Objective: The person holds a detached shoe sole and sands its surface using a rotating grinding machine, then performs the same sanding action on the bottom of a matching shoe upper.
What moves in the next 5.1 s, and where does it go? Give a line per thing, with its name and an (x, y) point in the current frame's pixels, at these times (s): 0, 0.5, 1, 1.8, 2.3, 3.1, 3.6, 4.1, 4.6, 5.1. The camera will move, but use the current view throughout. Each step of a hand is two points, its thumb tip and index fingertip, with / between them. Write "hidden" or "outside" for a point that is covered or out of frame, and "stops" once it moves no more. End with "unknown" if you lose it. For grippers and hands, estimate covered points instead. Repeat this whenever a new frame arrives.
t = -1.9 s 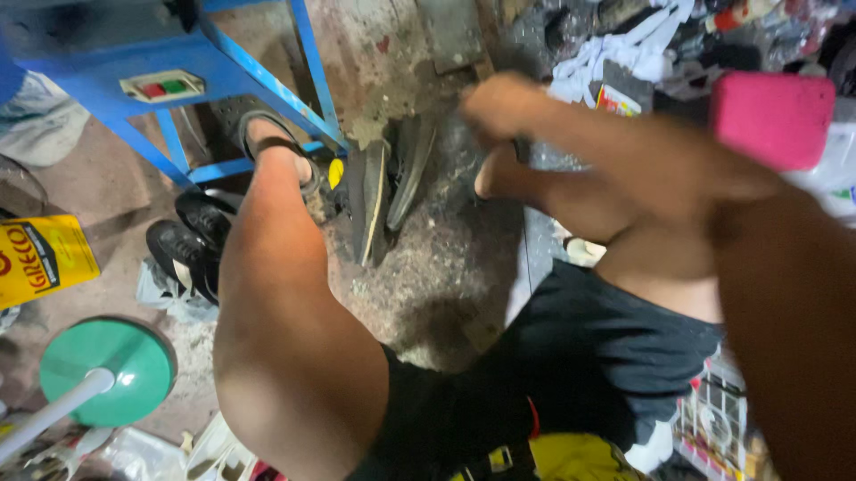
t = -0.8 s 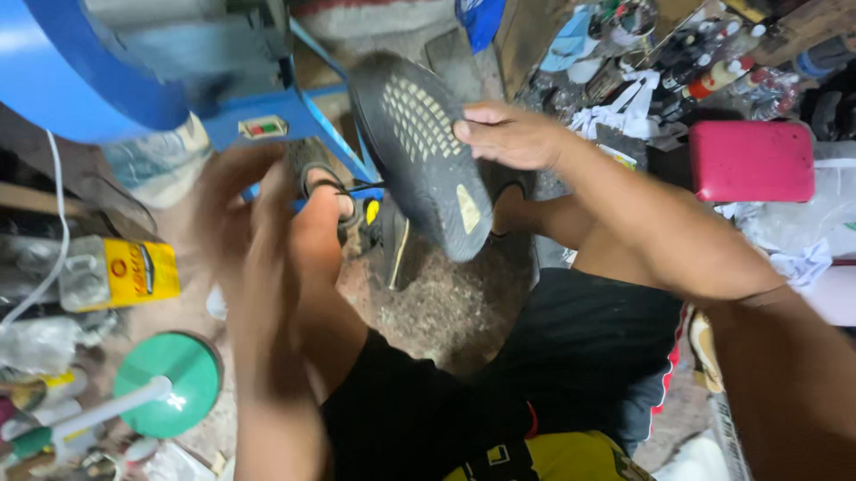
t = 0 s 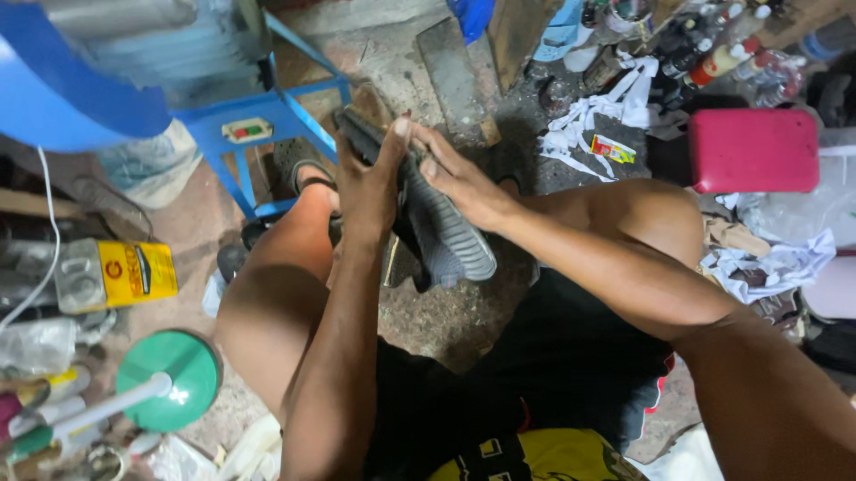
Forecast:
dark gray sneaker upper: (417, 214) (413, 200) (440, 192) (429, 221) (442, 222) hidden hidden hidden hidden hidden
translucent perforated shoe sole: (439, 198) (446, 131) (455, 111) (488, 103) (482, 111) (443, 130) (426, 122) (431, 122) (427, 73) (428, 48)
left hand: (400, 125)/(369, 116) (380, 141)/(331, 122) (425, 182)/(359, 165) (360, 237)/(362, 227) (392, 231)/(405, 243) (300, 181)/(319, 187) (253, 153)/(273, 151) (381, 111)/(397, 117) (406, 76)/(407, 64) (404, 61)/(391, 44)
right hand: (431, 152)/(407, 130) (473, 101)/(452, 124) (467, 107)/(455, 102) (464, 111)/(454, 115) (456, 111)/(446, 115) (445, 136)/(442, 143) (432, 139)/(431, 139) (434, 107)/(431, 108) (428, 67)/(425, 56) (434, 56)/(427, 28)

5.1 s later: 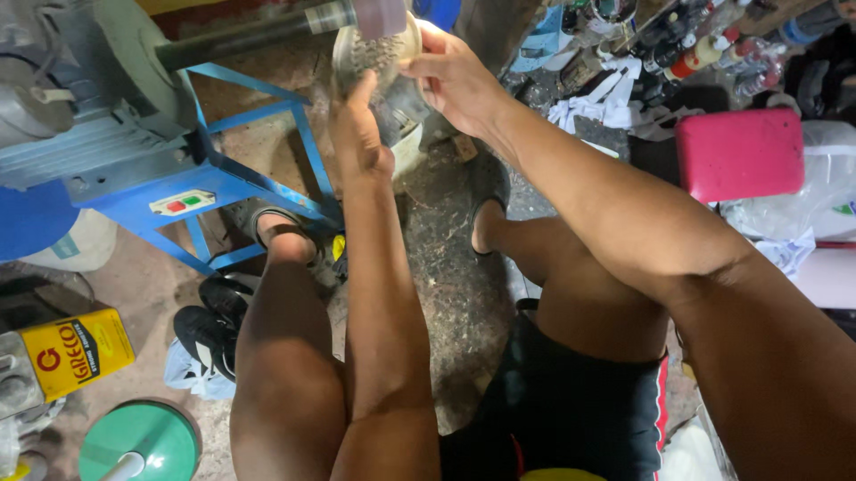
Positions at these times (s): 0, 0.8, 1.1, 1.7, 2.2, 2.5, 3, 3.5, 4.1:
translucent perforated shoe sole: (389, 87) (385, 94) (396, 99) (391, 99) (406, 101) (412, 122) (409, 121) (417, 103) (410, 95)
left hand: (367, 75)/(350, 51) (367, 83)/(373, 65) (376, 85)/(383, 70) (374, 92)/(388, 77) (384, 90)/(397, 77) (396, 127)/(404, 111) (397, 129)/(395, 116) (396, 94)/(402, 74) (394, 96)/(406, 77)
right hand: (402, 68)/(389, 32) (404, 73)/(384, 32) (409, 61)/(392, 29) (402, 66)/(379, 28) (413, 60)/(391, 22) (423, 83)/(407, 63) (433, 74)/(416, 80) (415, 65)/(393, 18) (411, 65)/(390, 31)

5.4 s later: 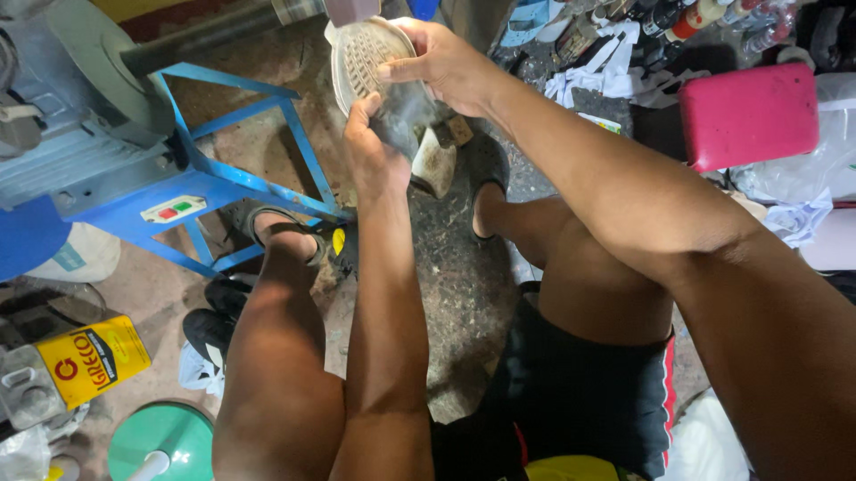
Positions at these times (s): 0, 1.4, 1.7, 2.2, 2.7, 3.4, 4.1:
translucent perforated shoe sole: (395, 102) (387, 89) (388, 81) (392, 81) (390, 84) (383, 84) (402, 99)
left hand: (372, 96)/(380, 73) (366, 83)/(377, 64) (367, 72)/(378, 59) (367, 68)/(379, 53) (365, 69)/(377, 55) (364, 71)/(378, 55) (389, 100)/(390, 80)
right hand: (382, 74)/(365, 38) (376, 65)/(361, 43) (386, 57)/(373, 38) (387, 50)/(386, 33) (384, 54)/(374, 34) (386, 58)/(373, 41) (416, 60)/(412, 55)

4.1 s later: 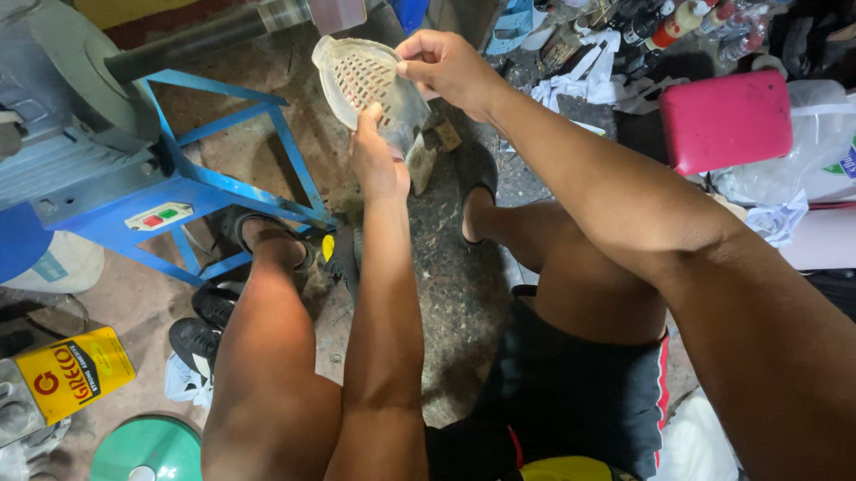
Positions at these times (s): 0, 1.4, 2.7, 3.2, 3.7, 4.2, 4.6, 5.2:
translucent perforated shoe sole: (387, 107) (357, 93) (372, 105) (364, 95) (385, 128) (377, 124) (371, 120) (360, 96)
left hand: (373, 108)/(373, 88) (338, 80)/(346, 60) (352, 94)/(359, 72) (350, 96)/(360, 77) (364, 120)/(363, 107) (362, 121)/(363, 106) (353, 117)/(353, 107) (325, 84)/(331, 65)
right hand: (399, 68)/(395, 63) (376, 67)/(352, 40) (382, 71)/(356, 35) (379, 59)/(355, 34) (403, 66)/(389, 72) (397, 70)/(392, 69) (382, 99)/(379, 91) (353, 64)/(340, 32)

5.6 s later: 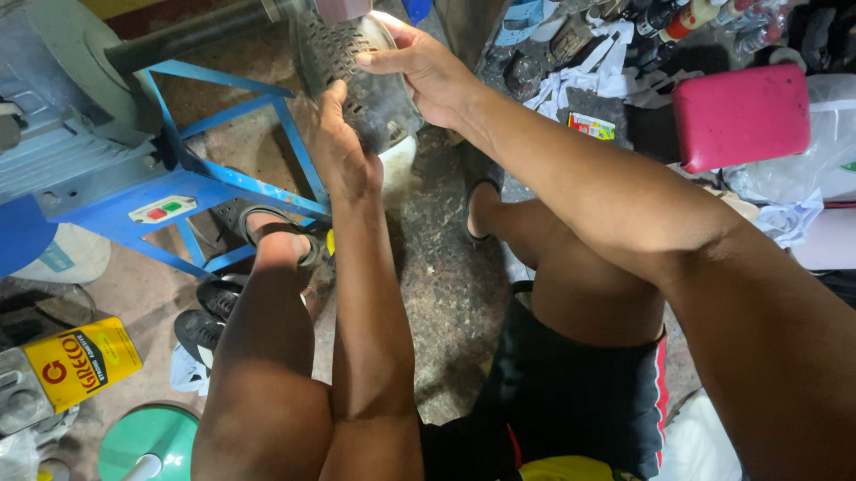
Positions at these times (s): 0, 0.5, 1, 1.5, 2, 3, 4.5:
translucent perforated shoe sole: (369, 96) (381, 105) (381, 97) (394, 107) (386, 106) (386, 99) (368, 85)
left hand: (336, 84)/(336, 67) (351, 95)/(360, 75) (352, 93)/(362, 76) (360, 95)/(367, 78) (361, 100)/(369, 81) (353, 94)/(358, 77) (326, 60)/(348, 39)
right hand: (362, 62)/(349, 17) (374, 73)/(353, 29) (375, 66)/(357, 13) (385, 70)/(361, 21) (385, 73)/(358, 23) (372, 52)/(361, 34) (380, 55)/(370, 38)

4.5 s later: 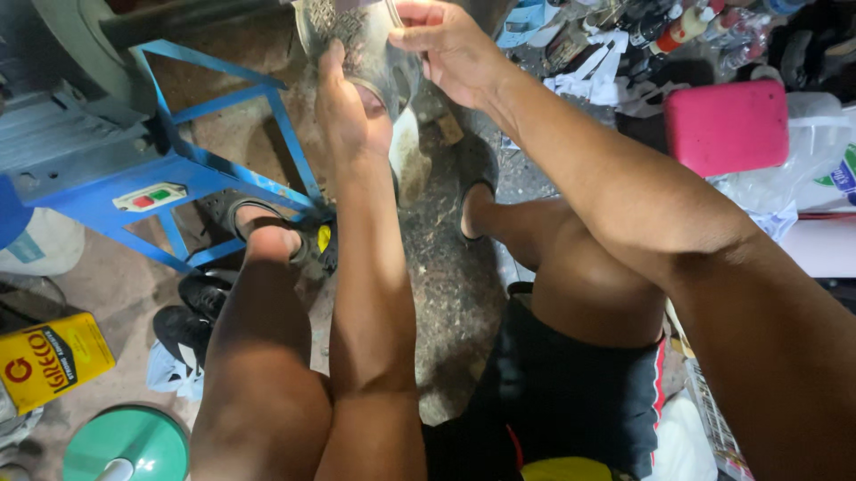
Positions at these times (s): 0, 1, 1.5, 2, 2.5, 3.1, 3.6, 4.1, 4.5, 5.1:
left hand: (331, 41)/(354, 21) (328, 31)/(348, 6) (329, 35)/(339, 21) (327, 50)/(343, 32) (321, 30)/(329, 6) (334, 53)/(348, 37) (326, 48)/(333, 30) (335, 25)/(356, 11) (334, 39)/(357, 20) (335, 31)/(359, 13)
right hand: (391, 38)/(380, 20) (401, 50)/(384, 31) (400, 39)/(392, 25) (397, 53)/(380, 27) (391, 25)/(384, 10) (397, 50)/(375, 25) (394, 30)/(388, 16) (400, 19)/(399, 14) (404, 32)/(403, 24) (399, 20)/(397, 15)

